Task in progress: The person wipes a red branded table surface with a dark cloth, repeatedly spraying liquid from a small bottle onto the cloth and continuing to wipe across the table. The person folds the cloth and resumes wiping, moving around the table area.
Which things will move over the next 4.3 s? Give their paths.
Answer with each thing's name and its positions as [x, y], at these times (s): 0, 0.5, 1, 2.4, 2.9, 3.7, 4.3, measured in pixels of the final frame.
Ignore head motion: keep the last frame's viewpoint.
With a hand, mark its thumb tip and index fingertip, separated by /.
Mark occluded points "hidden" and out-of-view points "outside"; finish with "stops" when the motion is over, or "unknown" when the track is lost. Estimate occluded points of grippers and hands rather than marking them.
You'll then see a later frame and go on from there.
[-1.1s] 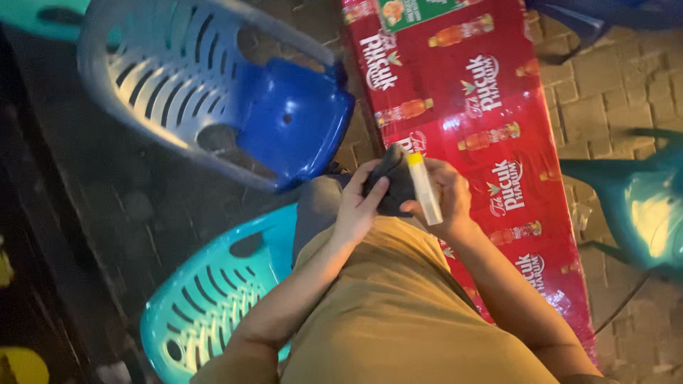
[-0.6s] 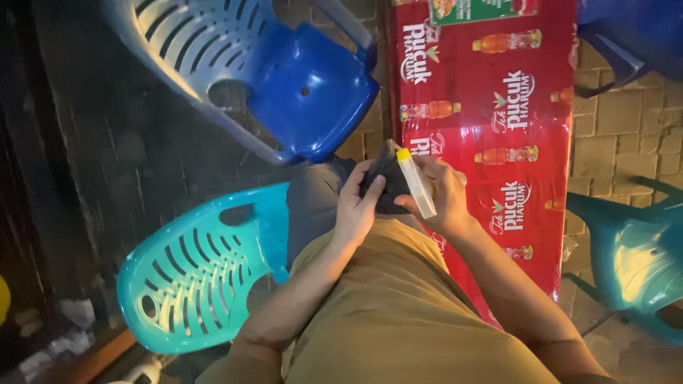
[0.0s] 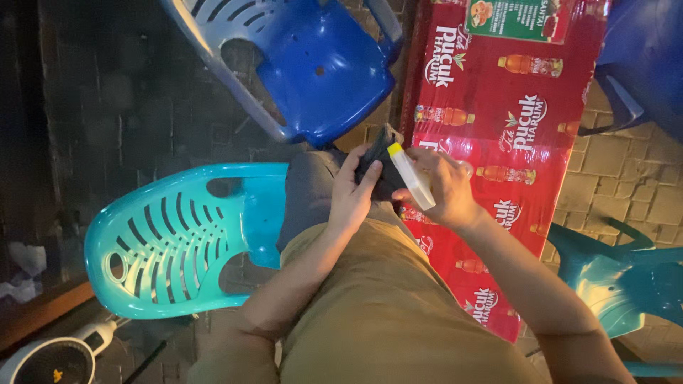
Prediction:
dark cloth: [381, 163] [346, 161] [267, 139] outside outside outside outside
small spray bottle with yellow top: [411, 176] [374, 164] [293, 135] outside outside outside outside
left hand: [376, 164]/[375, 149] [345, 164]/[342, 149] [266, 143]/[264, 131] outside outside outside outside
right hand: [391, 197]/[420, 158] [360, 186]/[377, 141] [281, 163]/[295, 123] [130, 2]/outside outside outside outside

